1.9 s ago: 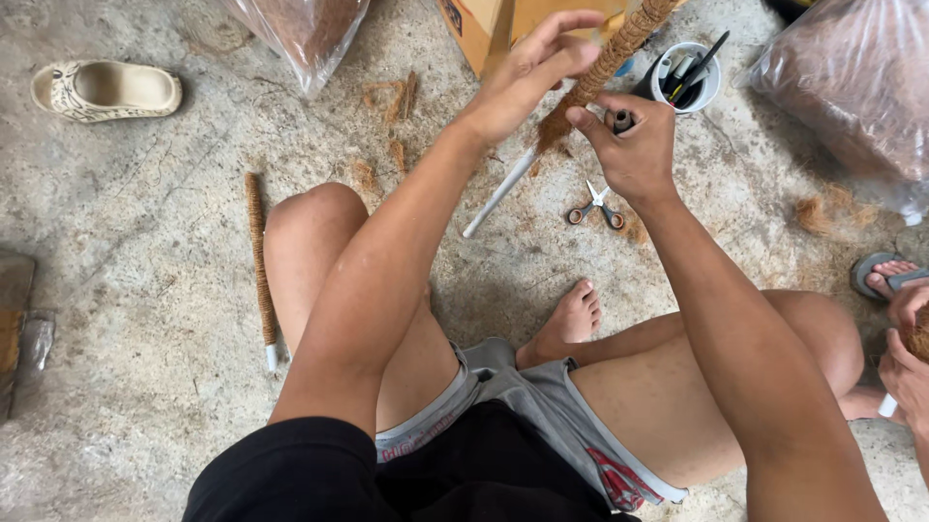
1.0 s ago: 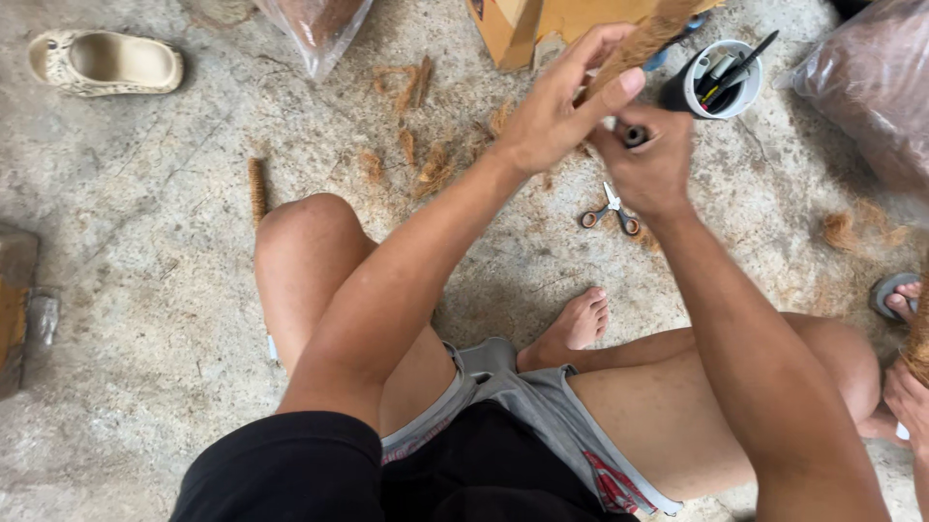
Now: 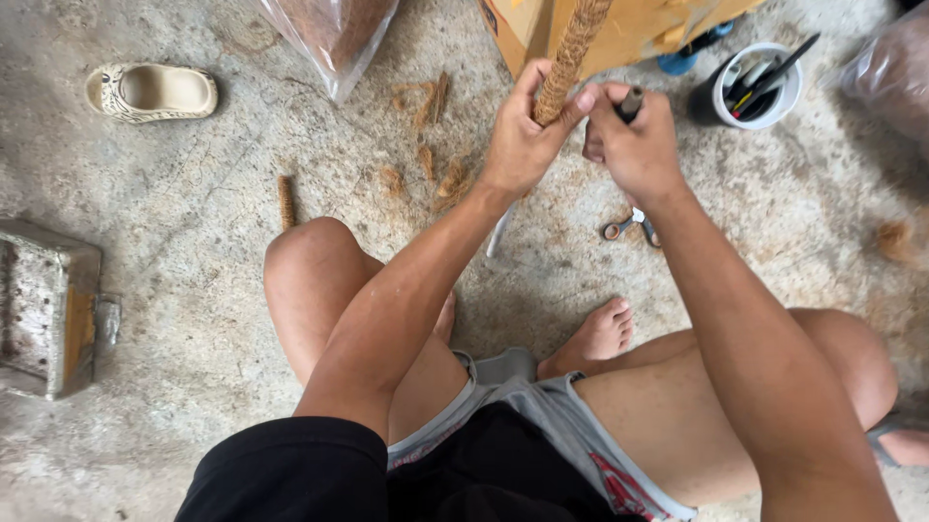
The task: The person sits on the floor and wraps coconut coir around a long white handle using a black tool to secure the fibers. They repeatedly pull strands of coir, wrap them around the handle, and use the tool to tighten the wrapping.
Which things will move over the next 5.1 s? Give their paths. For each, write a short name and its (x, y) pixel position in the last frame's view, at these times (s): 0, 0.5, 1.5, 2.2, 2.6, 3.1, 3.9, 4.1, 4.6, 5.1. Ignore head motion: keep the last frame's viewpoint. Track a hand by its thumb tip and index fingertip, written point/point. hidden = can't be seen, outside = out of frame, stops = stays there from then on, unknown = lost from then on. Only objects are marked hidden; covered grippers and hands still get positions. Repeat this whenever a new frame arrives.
coir-wrapped white pole: (549, 104) (540, 114) (537, 118) (543, 109) (545, 100) (622, 184) (625, 257) (611, 189) (570, 109) (529, 113)
black thread spool tool: (630, 104) (621, 112) (619, 142) (651, 126) (519, 179) (596, 209) (707, 166) (682, 136) (641, 117) (676, 92)
left hand: (592, 98)/(578, 77) (575, 107)/(570, 135) (560, 101)/(556, 135) (563, 98)/(560, 118) (572, 82)/(556, 104) (666, 205)/(649, 178) (630, 255)/(647, 242) (635, 190)/(625, 193) (601, 92)/(584, 134) (571, 109)/(565, 138)
right hand: (583, 93)/(575, 112) (582, 102)/(580, 131) (572, 116)/(581, 154) (613, 106)/(606, 137) (517, 172)/(542, 188) (647, 220)/(649, 210) (657, 197)/(685, 213) (634, 138)/(649, 170) (602, 98)/(606, 143) (629, 72)/(621, 107)

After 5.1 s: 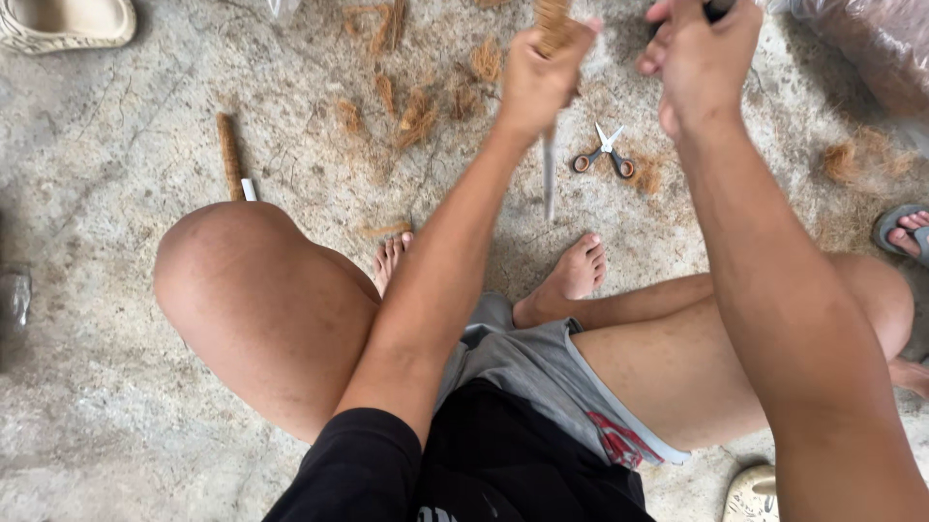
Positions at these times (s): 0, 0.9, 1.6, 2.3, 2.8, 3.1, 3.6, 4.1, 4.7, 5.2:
coir-wrapped white pole: (550, 41) (486, 44) (499, 39) (627, 28) (632, 186) (632, 173) (637, 7) (542, 9) (517, 0) outside
black thread spool tool: (717, 7) (615, 45) (656, 52) (592, 129) (741, 74) (740, 83) outside (604, 34) (584, 42) outside
left hand: (597, 34)/(588, 69) (515, 31)/(505, 79) (526, 12)/(515, 69) (621, 54)/(586, 39) (604, 163)/(591, 158) (606, 141)/(601, 137) (658, 24)/(653, 13) (563, 3)/(562, 29) outside/(530, 32) outside/(528, 2)
right hand: outside/(656, 27) (569, 26)/(591, 80) (607, 24)/(631, 86) (594, 109)/(630, 113) (675, 107)/(746, 117) (669, 106)/(712, 125) outside (569, 26)/(584, 55) (538, 34)/(548, 24) outside/(591, 14)

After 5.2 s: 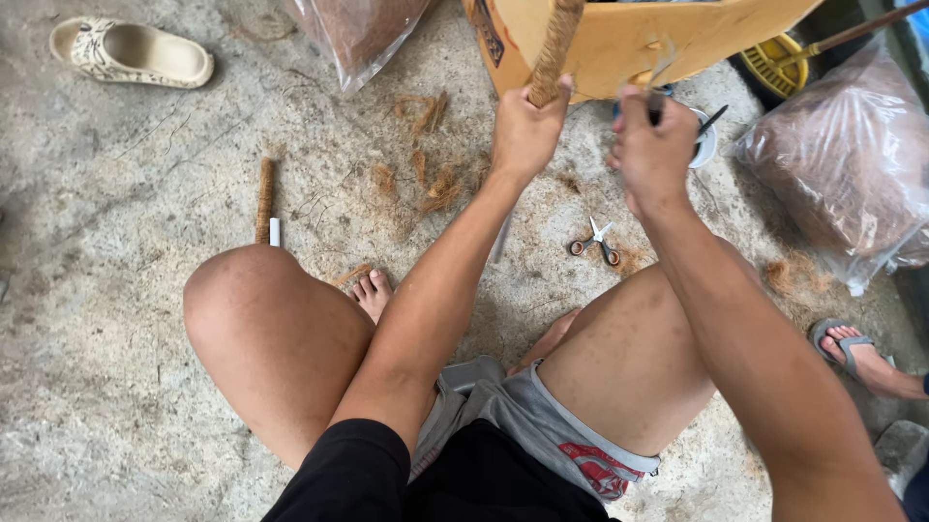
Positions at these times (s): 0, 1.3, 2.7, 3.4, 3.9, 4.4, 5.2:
coir-wrapped white pole: (541, 90) (649, 255) (562, 128) (566, 133) (586, 167) (593, 186) (630, 243)
black thread spool tool: (653, 107) (729, 177) (617, 147) (638, 143) hidden hidden (599, 141)
left hand: (564, 84)/(562, 112) (627, 230)/(617, 226) (591, 122)/(580, 143) (595, 135)/(571, 162) (620, 183)/(583, 195) (628, 206)/(587, 217) (660, 271)/(623, 244)
right hand: (623, 91)/(618, 127) (681, 195)/(723, 210) (594, 129)/(594, 166) (618, 120)/(615, 157) (623, 109)/(626, 123) (617, 112)/(628, 126) (579, 187)/(623, 181)

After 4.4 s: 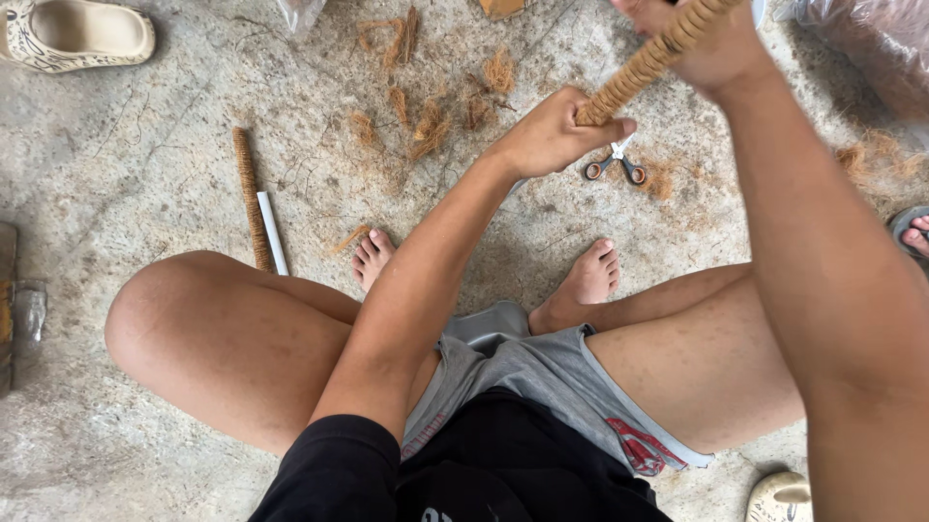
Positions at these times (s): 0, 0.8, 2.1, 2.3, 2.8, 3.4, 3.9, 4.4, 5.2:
coir-wrapped white pole: (595, 110) (644, 177) (647, 189) (648, 207) (597, 169) (568, 39) (585, 53) (573, 53) (567, 42)
black thread spool tool: hidden (574, 70) (529, 113) (646, 37) (722, 38) (811, 40) outside (818, 19) (800, 61)
left hand: (639, 130)/(591, 150) (680, 213)/(638, 175) (696, 239)/(670, 192) (666, 248)/(625, 237) (591, 178)/(574, 172) (609, 60)/(574, 89) (612, 60)/(573, 110) (613, 73)/(575, 105) (611, 46)/(614, 51)
right hand: (619, 2)/(635, 19) (550, 143)/(615, 119) (515, 155)/(567, 140) (600, 112)/(641, 113) (624, 239)/(629, 231) (762, 26)/(772, 74) outside/(784, 22) (768, 10)/(787, 66) (746, 52)/(760, 99)

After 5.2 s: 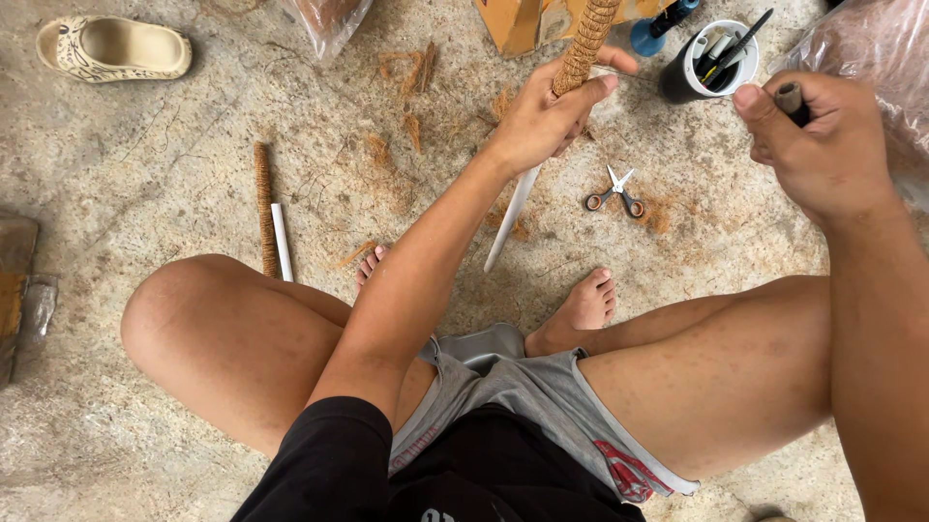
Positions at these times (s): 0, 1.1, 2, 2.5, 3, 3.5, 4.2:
coir-wrapped white pole: (569, 78) (664, 163) (663, 180) (676, 269) (659, 270) (592, 109) (561, 63)
black thread spool tool: (791, 103) (676, 152) hidden hidden (761, 201) (692, 151) (674, 90)
left hand: (611, 84)/(614, 88) (649, 165)/(641, 159) (653, 195)/(641, 179) (662, 268)/(646, 251) (638, 255)/(640, 242) (626, 105)/(618, 127) (603, 64)/(595, 79)
right hand: (739, 93)/(754, 137) (693, 151)/(692, 147) (634, 230)/(646, 202) (686, 164)/(725, 175) (708, 213)/(737, 237) (656, 138)/(674, 175) (645, 71)/(640, 114)

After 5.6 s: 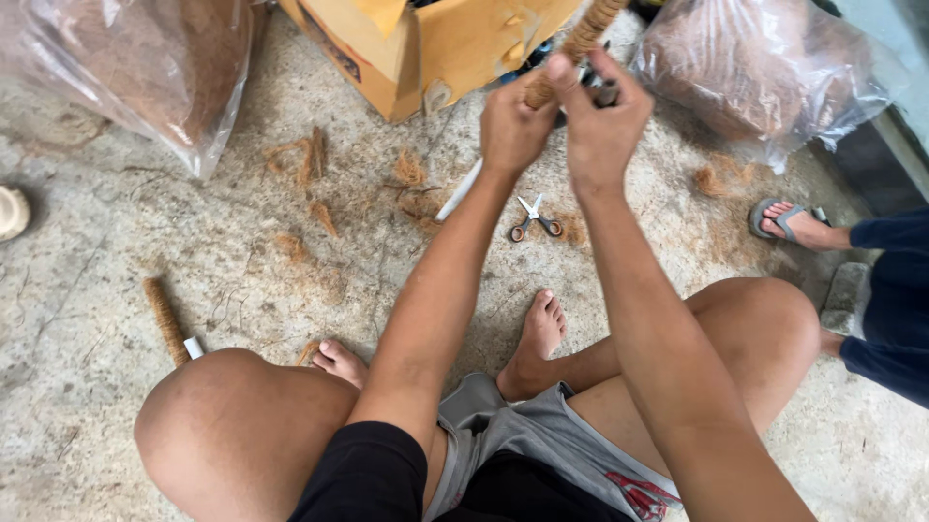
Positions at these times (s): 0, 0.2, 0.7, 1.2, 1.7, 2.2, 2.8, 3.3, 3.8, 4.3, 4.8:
coir-wrapped white pole: (540, 93) (548, 96) (544, 94) (540, 98) (533, 89) (521, 61) (506, 60) (309, 93) (243, 204) (219, 226) (172, 236)
black thread spool tool: (601, 91) (623, 78) (605, 97) (619, 91) (639, 53) (649, 56) (634, 92) (498, 238) (474, 297) (432, 346) (311, 262)
left hand: (568, 87)/(562, 81) (581, 107)/(568, 101) (578, 102)/(573, 61) (571, 103)/(563, 113) (572, 93)/(555, 90) (556, 51)/(546, 41) (541, 41)/(531, 55) (343, 67)/(350, 107) (269, 183)/(306, 225) (243, 205)/(282, 234) (176, 209)/(218, 236)
right hand: (565, 66)/(577, 53) (582, 59)/(581, 76) (551, 73)/(572, 104) (576, 73)/(589, 97) (607, 47)/(618, 94) (622, 35)/(619, 98) (598, 71)/(604, 122) (444, 224)/(500, 243) (405, 301)/(482, 301) (373, 370)/(449, 345) (259, 274)/(319, 272)

